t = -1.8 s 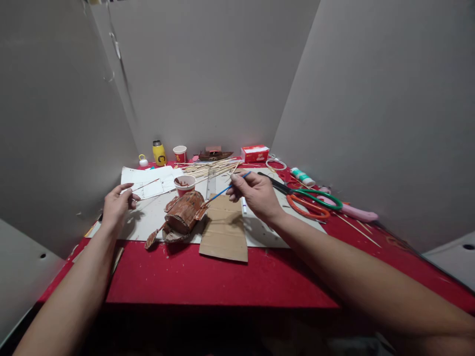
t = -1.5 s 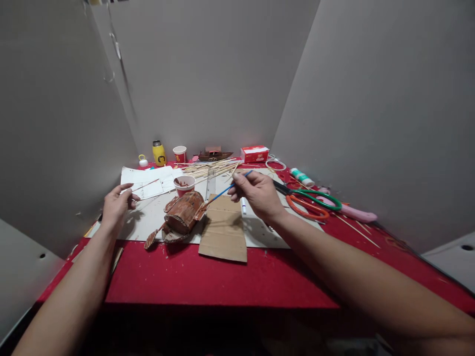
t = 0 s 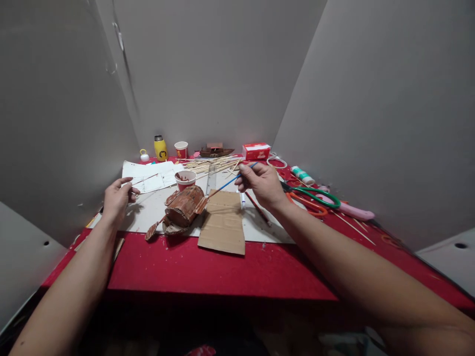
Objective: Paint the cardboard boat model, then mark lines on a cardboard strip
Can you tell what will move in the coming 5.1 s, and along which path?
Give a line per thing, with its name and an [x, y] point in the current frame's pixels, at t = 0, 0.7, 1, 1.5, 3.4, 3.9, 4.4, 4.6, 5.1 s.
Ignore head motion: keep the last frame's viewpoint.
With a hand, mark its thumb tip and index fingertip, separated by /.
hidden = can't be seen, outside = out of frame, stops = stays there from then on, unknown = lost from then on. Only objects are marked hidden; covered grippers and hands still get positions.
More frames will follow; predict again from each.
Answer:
blue paintbrush: [231, 181] [224, 188] [229, 181] [229, 186] [237, 189] stops
thin wooden stick with brown tip: [144, 179] [145, 180] [145, 180] [144, 179] [143, 170] [139, 177] [144, 185] [151, 183] [155, 189]
left hand: [134, 185]/[133, 180] [135, 185]/[134, 180] [135, 186]/[134, 180] [134, 185]/[133, 180] [127, 175]/[128, 168] [126, 183]/[124, 178] [138, 195]/[135, 186] [143, 194]/[140, 184] [144, 179]/[141, 178]
right hand: [237, 166]/[239, 177] [232, 172]/[233, 181] [237, 167]/[237, 177] [235, 169]/[238, 180] [246, 176]/[249, 181] stops

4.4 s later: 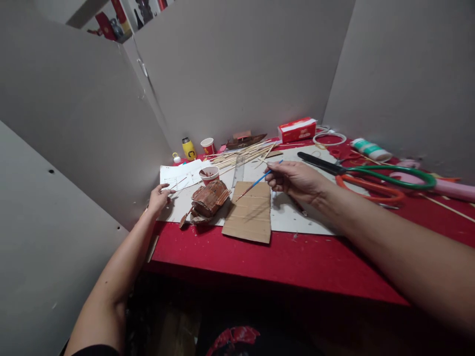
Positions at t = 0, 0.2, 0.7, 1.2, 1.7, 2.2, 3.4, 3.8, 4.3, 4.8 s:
blue paintbrush: [258, 181] [258, 181] [259, 182] [258, 182] [259, 182] [258, 182] [233, 213] [233, 212] [233, 210] [228, 203]
thin wooden stick with brown tip: [177, 184] [182, 181] [185, 186] [189, 191] stops
left hand: [173, 192]/[170, 185] [176, 191]/[174, 184] [175, 179]/[173, 178] [163, 196]/[167, 196] [174, 232]/[174, 249] [184, 234]/[184, 231] [183, 220]/[185, 224] [183, 221]/[186, 224] [176, 219]/[179, 220] [171, 214]/[174, 225]
right hand: [267, 168]/[268, 172] [267, 167]/[268, 171] [269, 166]/[269, 171] [268, 168]/[268, 173] [264, 167]/[267, 173] [266, 168]/[266, 174] [231, 209]/[237, 211] [233, 208]/[236, 208] [232, 207]/[236, 206] [235, 201]/[234, 199]

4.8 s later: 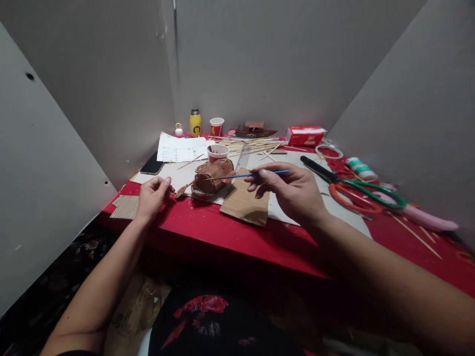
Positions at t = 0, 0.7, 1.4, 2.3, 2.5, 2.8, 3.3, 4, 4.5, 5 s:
blue paintbrush: [246, 175] [183, 153] [187, 184] [183, 186] [186, 178] [187, 177] [185, 181] [184, 182] [191, 183] [191, 186]
left hand: [170, 178]/[170, 190] [183, 155]/[184, 162] [187, 157]/[187, 165] stops
right hand: [258, 172]/[252, 173] [180, 142]/[189, 152] [189, 188]/[186, 189] [188, 185]/[182, 188] [189, 172]/[186, 176] [188, 168]/[192, 175] [185, 175]/[188, 181] [186, 179]/[184, 184] [193, 180]/[191, 183] [193, 182]/[191, 186]

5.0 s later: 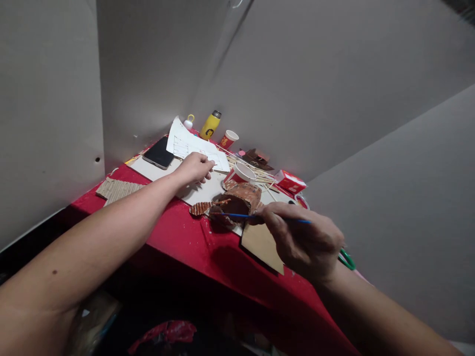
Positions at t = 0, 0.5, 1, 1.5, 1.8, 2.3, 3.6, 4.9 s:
blue paintbrush: [256, 218] [253, 212] [253, 216] [260, 224] [297, 222] [339, 212] [274, 159] [281, 161]
left hand: [212, 163]/[212, 172] [212, 163]/[211, 172] [214, 164]/[212, 172] [212, 164]/[210, 171] [210, 159]/[209, 168] [205, 145]/[196, 155] [217, 154]/[219, 159] [221, 157]/[220, 161]
right hand: [259, 213]/[257, 218] [258, 215]/[255, 220] [259, 217]/[253, 221] [265, 223]/[260, 226] [312, 229]/[308, 220] [350, 220]/[339, 210] [287, 144]/[272, 162] [293, 149]/[282, 162]

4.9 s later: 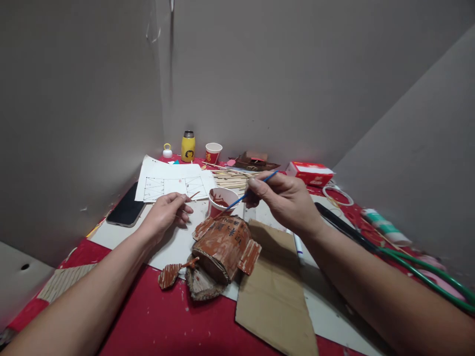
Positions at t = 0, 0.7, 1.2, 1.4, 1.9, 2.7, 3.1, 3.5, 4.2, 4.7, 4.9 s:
blue paintbrush: [245, 196] [237, 208] [236, 206] [243, 201] [240, 205] [259, 198] [285, 231] [312, 250] [314, 218] [235, 187] [234, 188]
left hand: [189, 198]/[190, 202] [189, 198]/[190, 204] [188, 198]/[190, 203] [188, 198]/[190, 204] [188, 198]/[190, 204] [186, 197]/[189, 202] [183, 195]/[186, 200] [179, 193]/[183, 198] [180, 194]/[179, 197] stops
right hand: [250, 181]/[251, 194] [243, 194]/[244, 206] [248, 185]/[250, 195] [252, 183]/[254, 195] [249, 186]/[252, 200] [277, 183]/[273, 195] [297, 231]/[285, 236] [318, 258]/[302, 260] [345, 217]/[315, 217] [231, 176]/[241, 191] [230, 178]/[239, 192]

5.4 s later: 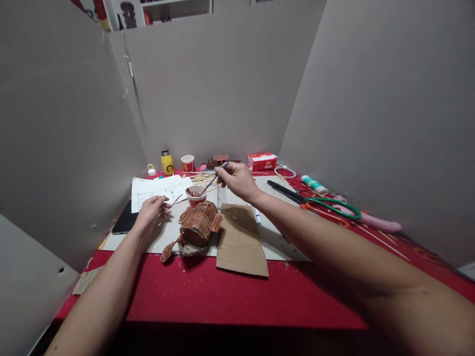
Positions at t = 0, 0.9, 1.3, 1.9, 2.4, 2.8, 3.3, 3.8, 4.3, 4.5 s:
blue paintbrush: [212, 181] [237, 194] [238, 196] [248, 189] [246, 195] [247, 194] [245, 199] [242, 202] stops
right hand: [214, 167]/[219, 176] [246, 181]/[242, 191] [245, 186]/[241, 191] [259, 178]/[252, 185] [254, 181]/[251, 192] [256, 181]/[252, 191] [251, 187]/[246, 196] [248, 192]/[243, 197] [246, 193]/[241, 199] [244, 195]/[240, 200]

